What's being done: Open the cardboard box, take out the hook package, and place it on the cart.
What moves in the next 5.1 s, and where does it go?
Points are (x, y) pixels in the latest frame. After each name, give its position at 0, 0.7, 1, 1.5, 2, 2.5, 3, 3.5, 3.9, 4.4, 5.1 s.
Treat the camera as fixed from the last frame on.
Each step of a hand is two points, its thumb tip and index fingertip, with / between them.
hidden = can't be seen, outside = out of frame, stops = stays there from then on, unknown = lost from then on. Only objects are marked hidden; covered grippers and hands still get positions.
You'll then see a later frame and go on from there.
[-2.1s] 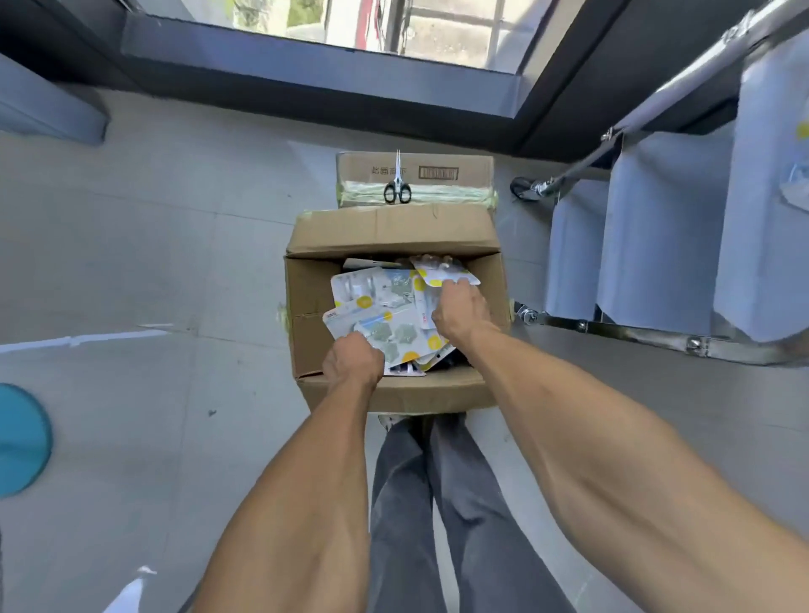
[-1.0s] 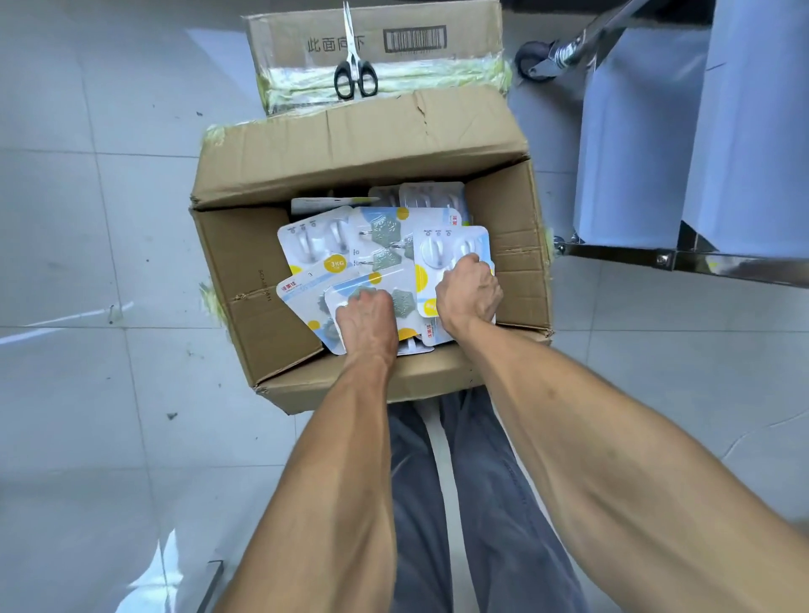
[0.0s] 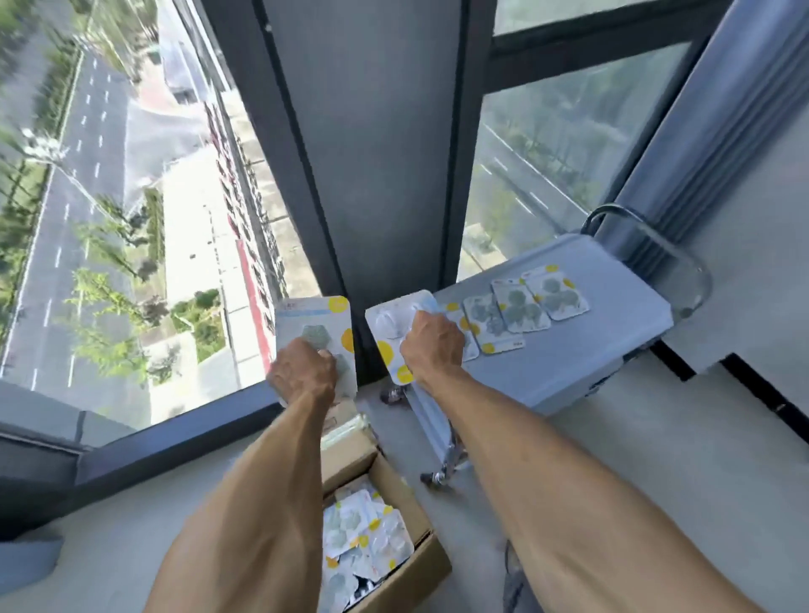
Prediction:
green hexagon hook package: (315, 345) (550, 287) (560, 287) (584, 300) (560, 284) (562, 283) (561, 286) (561, 286) hidden hidden hidden
white oval hook package: (404, 334) (611, 270) (603, 270) (604, 268) (604, 270) (602, 266) (601, 272) (601, 272) hidden hidden hidden
green hexagon hook package: (312, 517) (312, 517) (312, 517) (312, 517) (312, 517) (312, 517) (312, 517) (312, 517) (312, 517) (312, 517) (337, 510)
left hand: (319, 352)/(310, 363) (559, 286)/(553, 290) (565, 288)/(560, 294) (590, 300)/(587, 309) (565, 287)/(561, 294) (565, 281)/(553, 289) (507, 329)/(485, 320) (390, 468)/(363, 459) (312, 524)/(293, 520) (310, 543)/(304, 540) (328, 543)/(330, 528)
right hand: (416, 329)/(419, 324) (619, 267)/(612, 264) (610, 267)/(605, 265) (606, 260)/(602, 264) (606, 268)/(600, 265) (599, 271)/(594, 265) (550, 314)/(546, 299) (431, 420)/(424, 408) (341, 495)/(337, 477) (342, 514)/(343, 508) (371, 536)/(380, 521)

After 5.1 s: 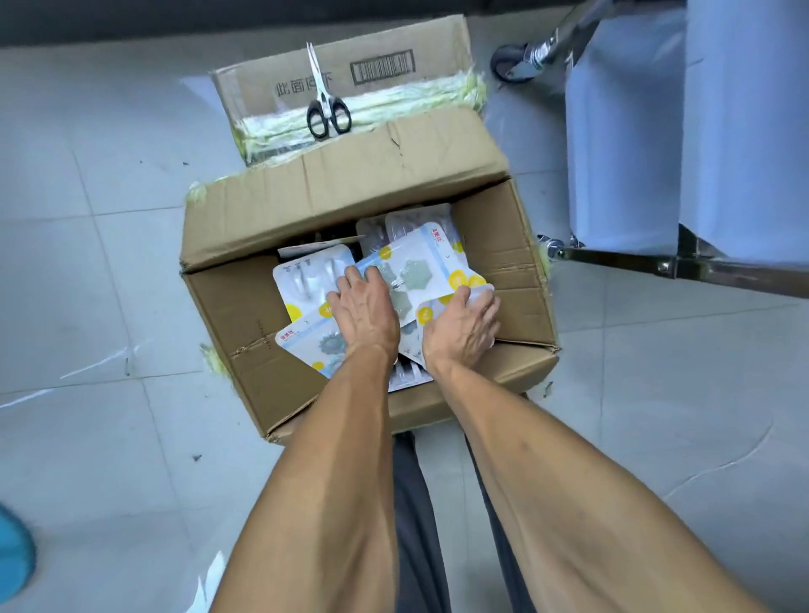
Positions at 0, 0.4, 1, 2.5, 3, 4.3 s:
green hexagon hook package: (407, 274) (411, 279) (411, 271) (374, 310) (340, 286) hidden
white oval hook package: (453, 310) (451, 319) (452, 315) (446, 289) (483, 281) hidden
left hand: (364, 307)/(371, 283) (362, 314)/(371, 295) (388, 299)/(384, 290) (371, 326)/(369, 332) (348, 311)/(336, 317) unknown
right hand: (441, 319)/(461, 301) (472, 314)/(480, 302) (475, 304)/(480, 311) (452, 298)/(465, 294) (499, 295)/(508, 282) unknown

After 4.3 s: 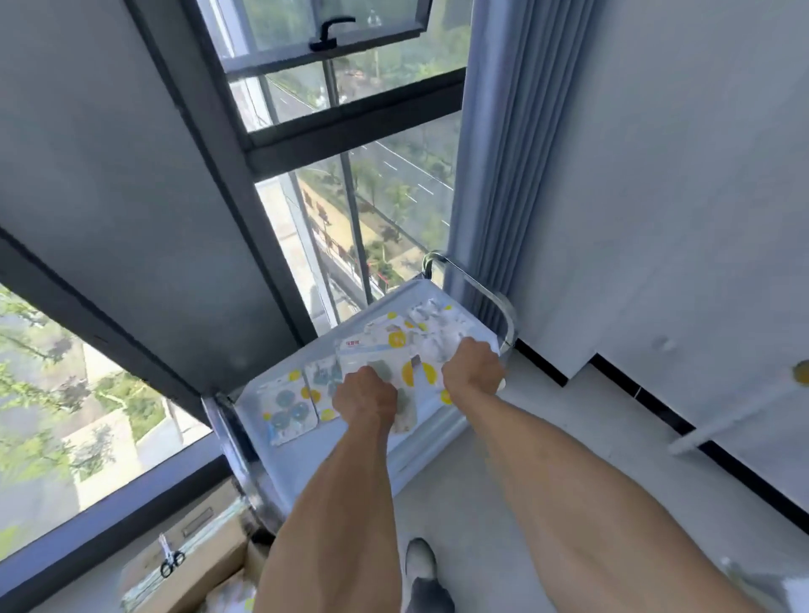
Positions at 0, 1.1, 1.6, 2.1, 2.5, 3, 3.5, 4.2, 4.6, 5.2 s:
green hexagon hook package: (377, 383) (362, 368) (365, 354) stops
white oval hook package: (453, 358) (432, 320) (433, 310) stops
white oval hook package: outside outside outside outside outside outside outside outside outside (70, 532)
blue flower hook package: hidden hidden hidden outside outside outside outside outside outside (128, 507)
left hand: (375, 388)/(374, 390) (363, 366)/(361, 371) (362, 351)/(349, 357) (294, 427)/(269, 427) outside outside outside outside outside (38, 550)/(45, 556)
right hand: (461, 365)/(460, 358) (432, 310)/(432, 308) (410, 305)/(414, 297) (340, 379)/(336, 364) (175, 573)/(167, 551) outside outside outside outside (124, 514)/(138, 499)

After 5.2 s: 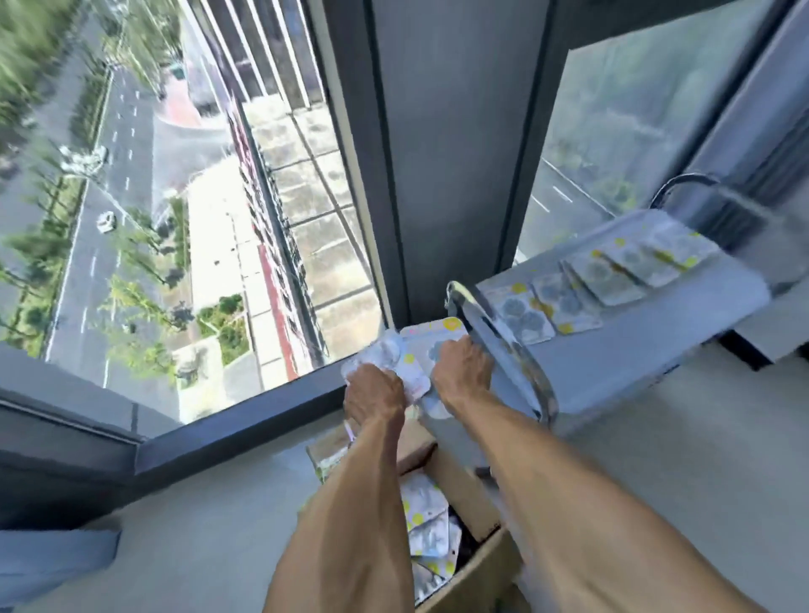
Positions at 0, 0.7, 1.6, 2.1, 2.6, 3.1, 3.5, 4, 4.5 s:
white oval hook package: (386, 368) (544, 285) (521, 311) stops
blue flower hook package: (436, 358) (601, 267) (564, 293) stops
round gray hook package: (402, 571) (402, 571) (402, 571) (398, 571) (394, 571) (390, 570) (392, 569) (399, 567) (387, 547)
white oval hook package: (415, 484) (415, 484) (415, 484) (415, 484) (415, 484) (417, 489) (416, 494) (414, 510) (424, 504)
left hand: (381, 371)/(376, 381) (554, 285)/(547, 290) (523, 307)/(505, 306) (447, 331)/(439, 329) (387, 535)/(382, 541) (398, 563)/(399, 574) (402, 563)/(399, 578) (401, 577)/(396, 585) (395, 552)/(392, 563)
right hand: (450, 358)/(450, 351) (617, 268)/(614, 267) (568, 297)/(568, 292) (522, 302)/(519, 292) (427, 492)/(427, 487) (425, 505)/(431, 496) (425, 495)/(427, 490) (424, 511)/(427, 503) (430, 504)/(434, 501)

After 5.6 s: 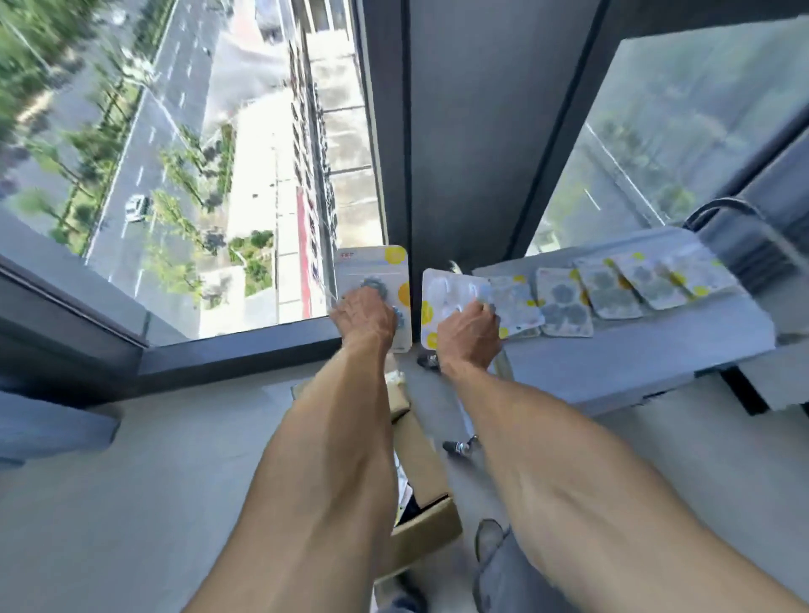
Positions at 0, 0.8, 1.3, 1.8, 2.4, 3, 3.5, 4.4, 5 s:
round gray hook package: (373, 297) (552, 336) (526, 366) (535, 370) stops
white oval hook package: (455, 307) (615, 323) (587, 353) stops
white oval hook package: (333, 480) (333, 480) (333, 480) (333, 480) (334, 478) (335, 477) (335, 478) (330, 403) (546, 292)
white oval hook package: (372, 448) (372, 448) (372, 448) (372, 448) (372, 448) (374, 452) (377, 453) (364, 358) (576, 286)
left hand: (384, 306)/(375, 311) (557, 343)/(551, 342) (529, 372)/(521, 371) (509, 308)/(509, 309) (329, 427)/(327, 428) (343, 496)/(334, 493) (341, 477)/(333, 481) (322, 382)/(319, 395) (545, 284)/(536, 293)
right hand: (463, 313)/(472, 312) (621, 322)/(626, 324) (596, 361)/(595, 361) (570, 310)/(575, 303) (385, 417)/(386, 411) (379, 476)/(382, 468) (377, 455)/(381, 451) (365, 358)/(365, 355) (601, 296)/(599, 295)

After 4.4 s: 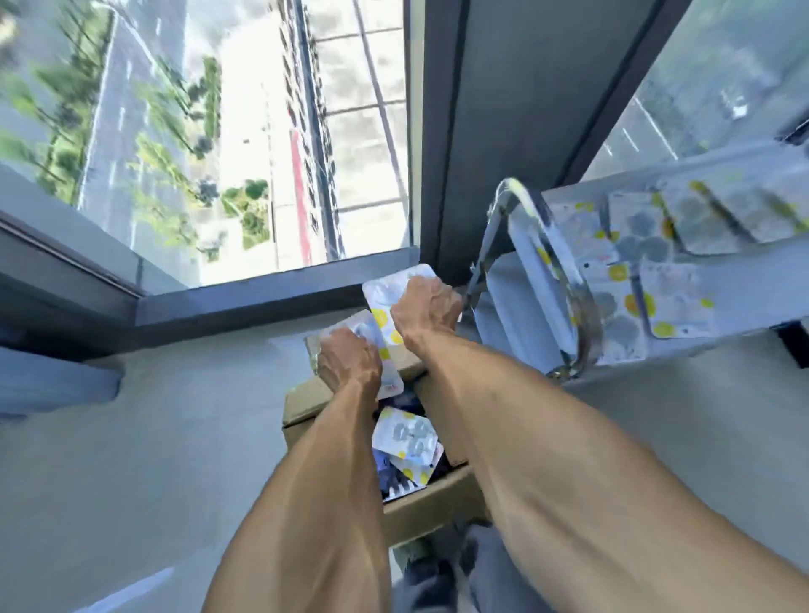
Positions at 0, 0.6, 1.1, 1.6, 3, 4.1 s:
white oval hook package: (367, 354) (668, 207) (738, 295) (756, 289) (723, 299) (723, 299)
white oval hook package: (402, 301) (705, 201) (793, 284) (788, 272) hidden hidden
left hand: (357, 329)/(352, 344) (672, 194)/(654, 208) (751, 273)/(734, 278) (751, 263)/(731, 266) (354, 452)/(348, 453) (399, 473)/(392, 480)
right hand: (410, 299)/(409, 295) (746, 212)/(738, 211) outside outside (411, 406)/(413, 399) (412, 437)/(413, 428)

